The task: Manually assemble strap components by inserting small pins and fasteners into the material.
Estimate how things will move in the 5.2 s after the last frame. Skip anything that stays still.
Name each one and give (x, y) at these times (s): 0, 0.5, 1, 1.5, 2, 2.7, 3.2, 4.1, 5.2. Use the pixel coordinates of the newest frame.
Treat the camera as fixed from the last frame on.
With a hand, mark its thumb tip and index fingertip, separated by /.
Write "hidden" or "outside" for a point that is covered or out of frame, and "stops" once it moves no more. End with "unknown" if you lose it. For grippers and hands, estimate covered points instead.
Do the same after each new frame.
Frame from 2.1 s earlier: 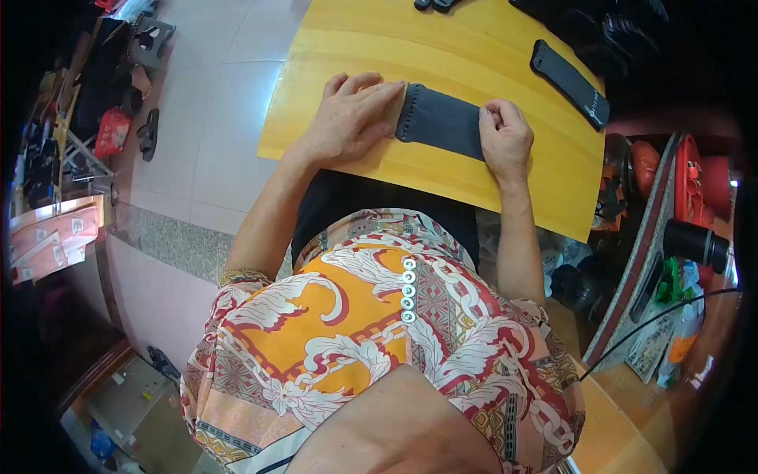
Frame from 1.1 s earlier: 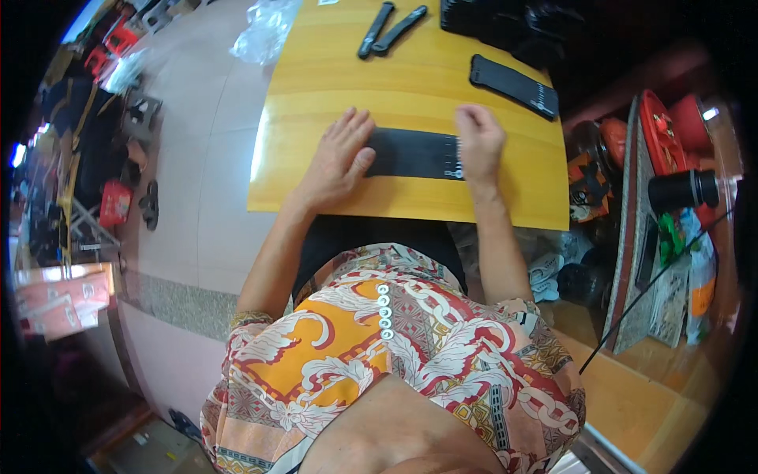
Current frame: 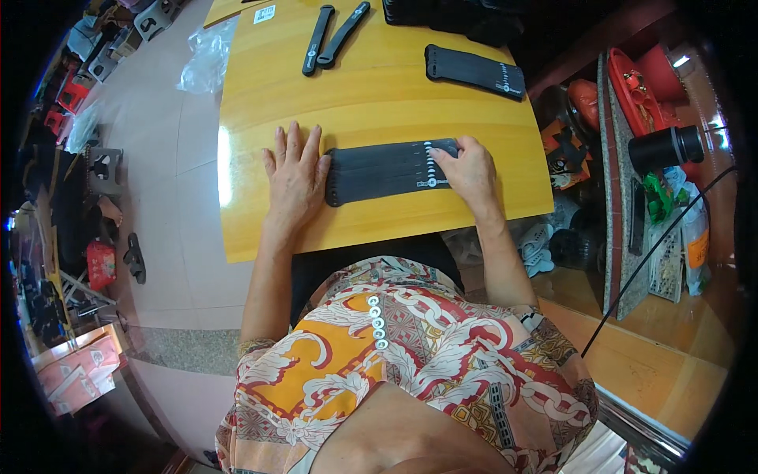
fanned row of black straps: (393, 169) (391, 169) (393, 82) (420, 121) (469, 55) (481, 63) (480, 67) (471, 69) (470, 74)
left hand: (325, 159)/(315, 129) (311, 150)/(306, 134) (310, 156)/(303, 141) (335, 123)/(346, 115) (394, 57)/(398, 51) (433, 58)/(422, 45) (429, 60)/(420, 50) (425, 66)/(423, 47) (325, 49)/(307, 58)
right hand: (435, 151)/(456, 148) (437, 141)/(447, 145) (545, 61)/(547, 53) (504, 84)/(498, 85) (538, 78)/(536, 79) (521, 75)/(527, 73) (520, 81)/(527, 80) (513, 82)/(521, 66) (539, 79)/(548, 78)

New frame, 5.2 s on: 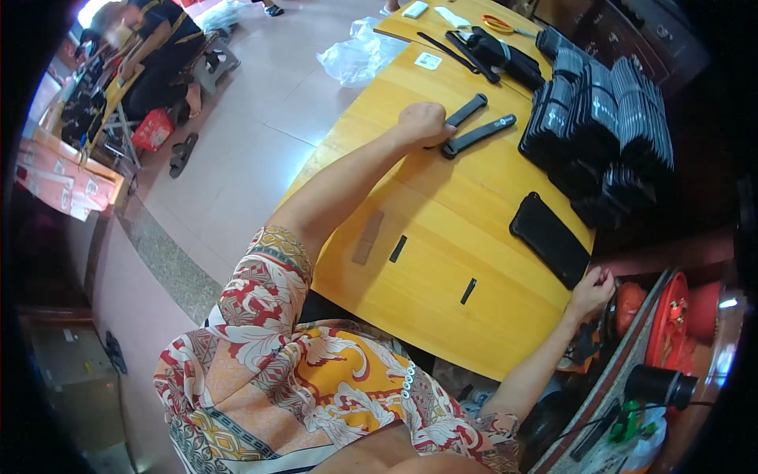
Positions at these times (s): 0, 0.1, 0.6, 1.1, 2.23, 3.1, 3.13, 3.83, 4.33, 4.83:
narrow bundle of black straps: (457, 118) (442, 110) (354, 178) (329, 208) (369, 277) (351, 194) (353, 192) (381, 220) stops
left hand: (451, 128)/(431, 124) (430, 121)/(427, 120) (345, 191)/(359, 189) (327, 233)/(338, 212) (329, 272)/(331, 237) (326, 210)/(360, 225) (328, 208)/(362, 223) (358, 223)/(388, 242) (362, 224)/(390, 245) (364, 229)/(391, 248)
right hand: (599, 266)/(607, 269) (597, 261)/(604, 264) (450, 160)/(462, 146) (412, 194)/(425, 173) (419, 278)/(415, 276) (379, 190)/(390, 180) (385, 192)/(394, 182) (363, 289)/(363, 275) (369, 285)/(370, 277) (368, 287)/(369, 280)

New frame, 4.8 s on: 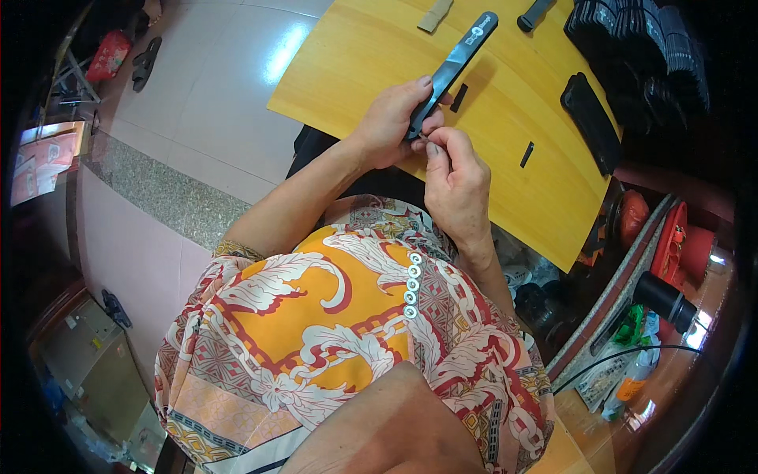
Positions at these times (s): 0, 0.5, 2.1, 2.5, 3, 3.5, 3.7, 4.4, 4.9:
small thin metal tool: (430, 142) (431, 142) (421, 149) (414, 152) (433, 149) (433, 130) (433, 122) (432, 99) (433, 107)
left hand: (425, 77)/(454, 103) (430, 82)/(451, 106) (441, 78)/(436, 103) (432, 76)/(435, 104) (428, 75)/(450, 90) (427, 75)/(455, 89) (422, 72)/(455, 89) (407, 55)/(457, 93) (426, 59)/(451, 92)
right hand: (431, 147)/(435, 138) (434, 150)/(433, 140) (417, 160)/(425, 161) (407, 167)/(419, 172) (439, 160)/(444, 131) (443, 146)/(441, 115) (442, 135)/(440, 107) (443, 115)/(441, 90) (453, 115)/(444, 98)

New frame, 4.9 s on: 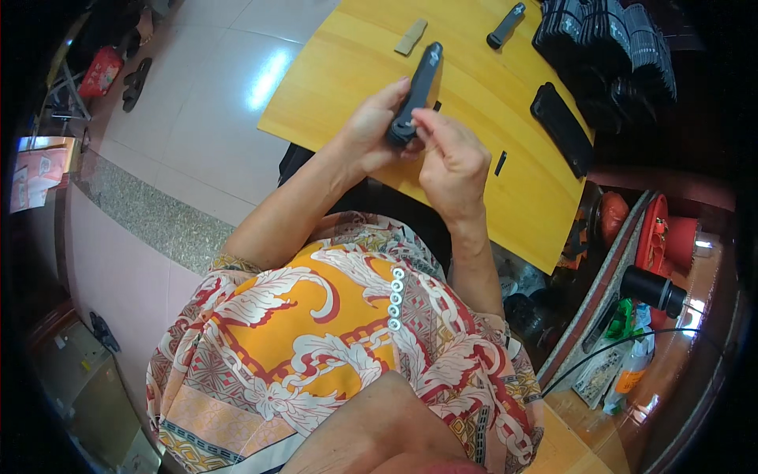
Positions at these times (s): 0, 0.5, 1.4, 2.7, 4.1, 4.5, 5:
narrow bundle of black straps: (418, 92) (432, 93) (436, 78) (418, 88) (431, 99) (464, 155) (414, 84)
small thin metal tool: (411, 123) (427, 110) (434, 99) hidden hidden hidden hidden
left hand: (404, 80)/(427, 110) (415, 82)/(433, 110) (440, 130)/(439, 76) (383, 119)/(396, 104) (394, 128)/(408, 114) (422, 161)/(437, 164) (360, 102)/(384, 106)
right hand: (429, 130)/(421, 114) (435, 117)/(435, 101) (452, 102)/(451, 86) (541, 151)/(558, 141) (430, 150)/(445, 125) (504, 132)/(505, 139) (628, 212)/(626, 219)

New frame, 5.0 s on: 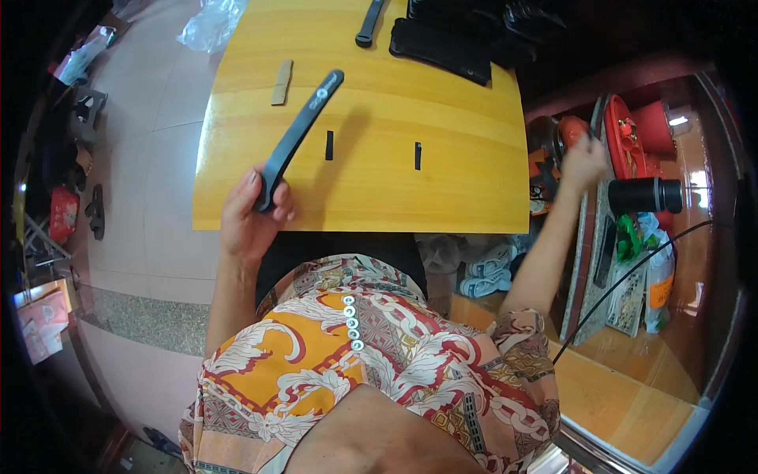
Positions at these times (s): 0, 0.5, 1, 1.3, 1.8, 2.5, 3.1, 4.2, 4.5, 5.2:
narrow bundle of black straps: (296, 133) (332, 129) (317, 130) stops
small thin metal tool: hidden hidden hidden (321, 185) (313, 182) (312, 180) (311, 180) (305, 180) (304, 180) (311, 188)
left hand: (257, 175)/(281, 165) (285, 153)/(311, 150) (279, 146)/(304, 151) (277, 149)/(304, 152) (281, 151)/(307, 150) (282, 148)/(306, 150) (282, 148)/(299, 155) (286, 152)/(306, 158) (287, 152)/(307, 157) (303, 154)/(314, 150)
right hand: (581, 133)/(584, 139) (464, 101)/(467, 93) (404, 137)/(400, 129) (325, 189)/(324, 179) (321, 188)/(316, 178) (319, 184)/(316, 174) (319, 186)/(314, 176) (322, 186)/(312, 178) (320, 184)/(308, 177) (322, 185)/(314, 180)

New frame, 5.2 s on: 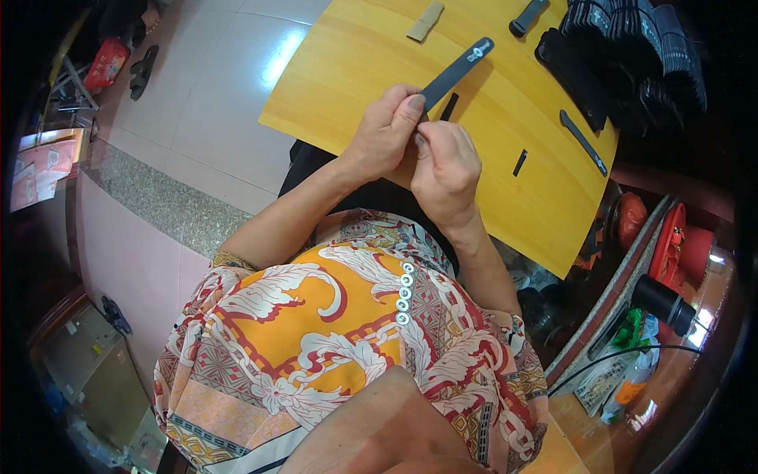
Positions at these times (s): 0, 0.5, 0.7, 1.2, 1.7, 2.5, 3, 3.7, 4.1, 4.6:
narrow bundle of black straps: (445, 83) (420, 68) (420, 67) (404, 70) (445, 106) (451, 108) (470, 118) (483, 116) (471, 114) (477, 98)
small thin metal tool: (414, 138) (419, 147) (412, 147) (409, 153) (420, 155) (439, 157) (433, 136) (448, 123) hidden hidden
left hand: (421, 100)/(428, 101) (416, 74)/(439, 94) (420, 75)/(436, 92) (410, 77)/(417, 93) (443, 101)/(454, 123) (445, 178)/(451, 125) (434, 150)/(442, 114) (440, 137)/(456, 118) (434, 139)/(449, 118) (426, 145)/(442, 109)
right hand: (425, 141)/(423, 132) (431, 156)/(427, 146) (424, 164)/(423, 158) (411, 173)/(411, 168) (447, 180)/(451, 151) (446, 169)/(454, 147) (434, 156)/(441, 124) (453, 137)/(456, 106) (507, 125)/(514, 104) (451, 151)/(458, 130)

